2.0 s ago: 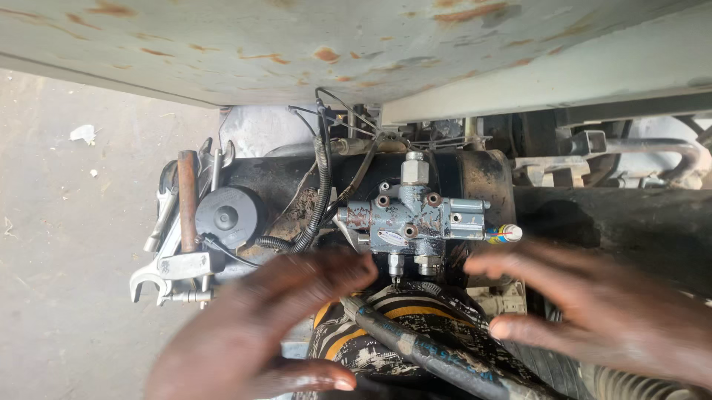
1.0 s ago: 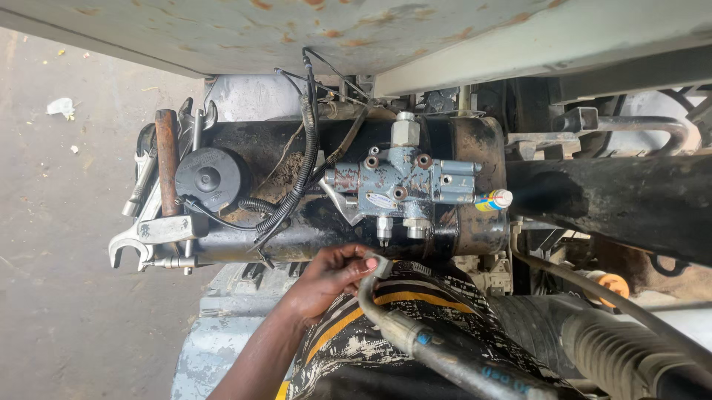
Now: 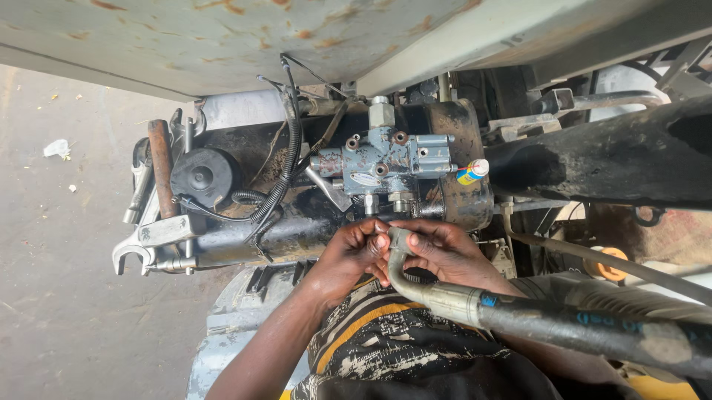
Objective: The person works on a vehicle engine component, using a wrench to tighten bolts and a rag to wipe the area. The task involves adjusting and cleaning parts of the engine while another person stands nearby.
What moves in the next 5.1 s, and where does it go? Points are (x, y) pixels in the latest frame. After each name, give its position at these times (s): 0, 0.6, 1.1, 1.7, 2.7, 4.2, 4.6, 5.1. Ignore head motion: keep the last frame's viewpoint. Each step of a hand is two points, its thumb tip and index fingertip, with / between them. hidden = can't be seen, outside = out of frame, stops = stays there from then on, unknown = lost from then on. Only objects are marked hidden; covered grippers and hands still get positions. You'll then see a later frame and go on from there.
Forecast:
black hydraulic hose with metal elbow fitting: (534, 319) (530, 269) (533, 273) (568, 257) (585, 268) (561, 299) (556, 329) (476, 335)
small yellow and blue spray can: (473, 171) (473, 171) (473, 171) (473, 171) (514, 195) (487, 236) (484, 162) (467, 165)
left hand: (388, 237)/(392, 245) (384, 215)/(385, 235) (316, 321)/(320, 310) (407, 241)/(403, 198) (407, 218)/(424, 224) (390, 234)/(404, 230) (381, 231)/(402, 252) (400, 258)/(394, 257)
right hand: (414, 237)/(392, 229) (419, 212)/(384, 220) (423, 221)/(401, 221) (428, 214)/(418, 224) (493, 208)/(515, 185) (469, 244)/(487, 210) (472, 170)/(501, 142) (486, 185)/(511, 155)

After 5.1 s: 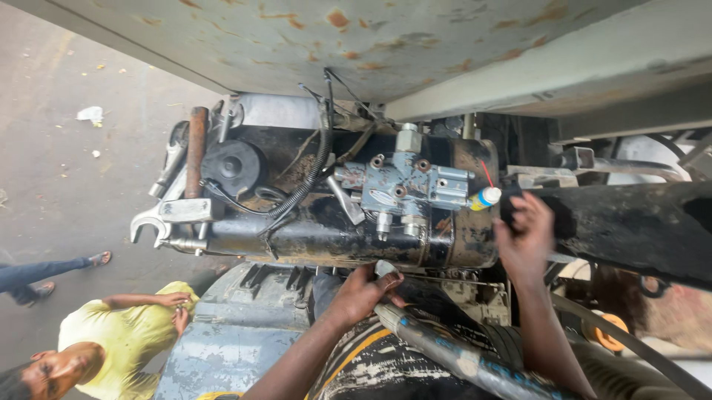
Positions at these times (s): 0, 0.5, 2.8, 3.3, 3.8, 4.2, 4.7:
black hydraulic hose with metal elbow fitting: (462, 359) (492, 364) (493, 331) (469, 340) (463, 347) (480, 318) (493, 271)
long steel bolt: hidden hidden hidden hidden hidden (344, 133) (366, 139)
long steel bolt: hidden hidden hidden hidden hidden (345, 140) (366, 145)
long steel bolt: hidden hidden hidden hidden hidden (344, 145) (361, 150)
left hand: (400, 270)/(394, 269) (430, 285)/(429, 288) unknown
right hand: (497, 218)/(527, 194) (419, 291)/(406, 273) (401, 250)/(400, 246) (378, 265)/(383, 252) (396, 292)/(384, 263) (384, 285)/(376, 258) (409, 264)/(393, 261)

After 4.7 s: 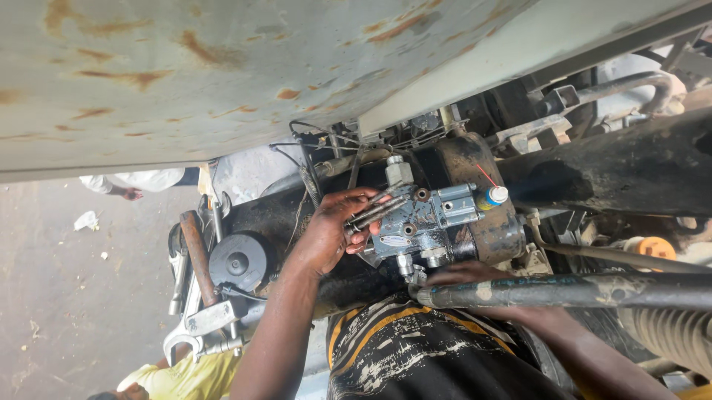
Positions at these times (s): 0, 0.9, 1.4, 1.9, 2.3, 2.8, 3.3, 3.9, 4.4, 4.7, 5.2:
black hydraulic hose with metal elbow fitting: (551, 292) (565, 300) stops
blue-grey hydraulic valve block: (411, 219) (411, 219) (411, 219) (411, 219) (404, 217) (405, 219) (408, 223) (432, 186) (422, 182) (416, 185) (418, 203)
long steel bolt: (376, 201) (436, 166) (423, 181) (422, 195) (421, 192) (421, 192) (426, 197) (441, 154) (433, 161) (429, 164) (430, 176)
long steel bolt: (379, 210) (343, 205) (323, 203) (356, 252) (328, 226) (334, 230) (329, 230) (338, 189) (332, 187) (332, 200) (332, 219)
left hand: (364, 200)/(384, 197) (397, 191)/(395, 191) (332, 203)/(335, 217) (363, 252)/(349, 243) (358, 220)/(340, 205) (369, 229)/(359, 208) (366, 218)/(358, 212) (393, 182)/(391, 186) (374, 175)/(378, 175) (370, 180)/(370, 180) (369, 206)/(368, 207)
right hand: (462, 306)/(443, 302) (444, 174)/(437, 158) (424, 192)/(425, 165) (428, 198)/(422, 184) (451, 182)/(444, 166) (439, 188)/(448, 180) (431, 195)/(437, 199) (447, 152)/(447, 167) (434, 157)/(437, 178) (431, 162)/(437, 174) (433, 176)/(441, 170)

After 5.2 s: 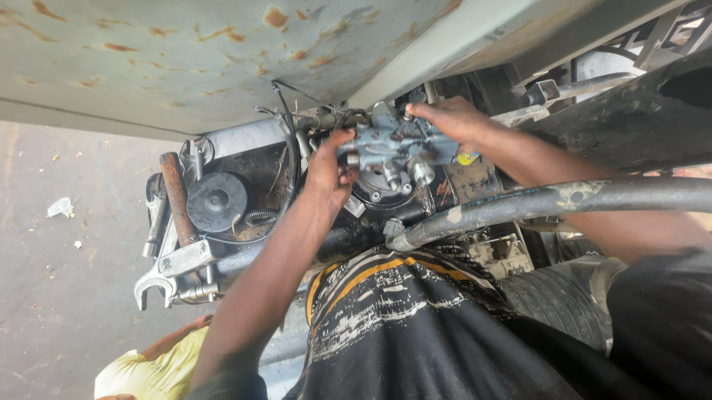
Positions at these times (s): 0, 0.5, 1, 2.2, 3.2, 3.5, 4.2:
blue-grey hydraulic valve block: (397, 142) (387, 153) (386, 145) stops
long steel bolt: (408, 116) (401, 129) (399, 119) (393, 123) stops
long steel bolt: (313, 146) (312, 165) (313, 161) stops
left hand: (348, 133)/(348, 138) (346, 153)/(339, 154) (344, 148)/(338, 150) stops
right hand: (410, 111)/(420, 117) (406, 122)/(422, 131) (400, 127)/(406, 113) (396, 125)/(409, 113) (398, 127)/(416, 117) (387, 124)/(412, 128) (397, 129)/(414, 127)

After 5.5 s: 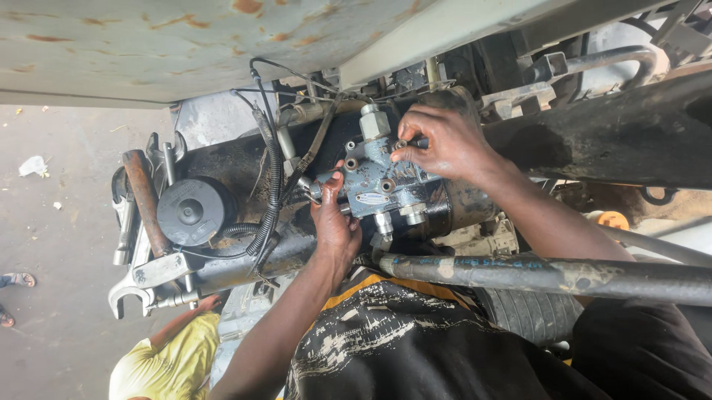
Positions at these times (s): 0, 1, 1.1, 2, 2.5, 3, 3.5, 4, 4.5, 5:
blue-grey hydraulic valve block: (383, 176) (385, 174) (385, 177) (372, 179) (372, 179) (372, 179) (372, 179) (363, 184) (373, 187) (374, 188)
long steel bolt: (309, 190) (311, 189) (303, 204) (333, 175) (336, 170) (359, 145) (359, 150) (343, 166) stops
long steel bolt: hidden hidden hidden (326, 176) (310, 141) (288, 152) (299, 211) (305, 193) (311, 180) (305, 187)
left hand: (335, 171)/(341, 164) (338, 172)/(337, 175) (328, 194)/(324, 191) (296, 137)/(344, 110) (311, 120)/(332, 133) (306, 142)/(312, 160) (310, 200)/(317, 197) (334, 195)/(310, 181) (339, 175)/(332, 176) (339, 178)/(336, 185)
right hand: (394, 162)/(406, 139) (396, 157)/(413, 134) (395, 147)/(417, 129) (355, 200)/(332, 174) (350, 187)/(339, 176) (376, 125)/(371, 110) (361, 151)/(362, 128) (352, 176)/(346, 163) (355, 179)/(346, 164) (357, 175)/(359, 167)

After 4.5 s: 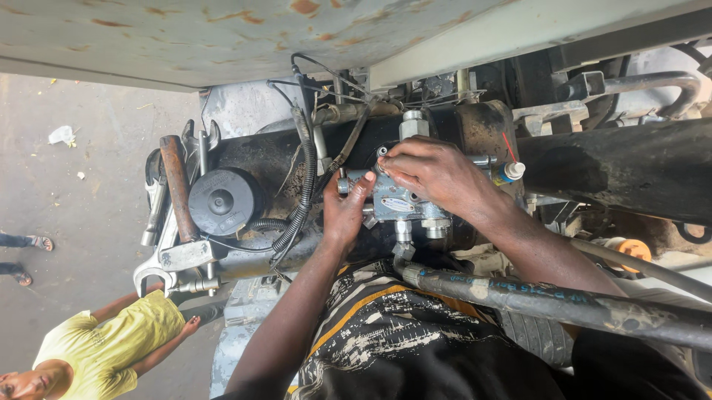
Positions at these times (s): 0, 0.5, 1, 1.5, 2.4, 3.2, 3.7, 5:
right hand: (391, 181)/(384, 165) (392, 177)/(395, 169) (382, 178)/(397, 169) (386, 180)/(383, 159) (378, 178)/(401, 166) (374, 178)/(398, 164) (378, 177)/(401, 163) (382, 177)/(393, 163)

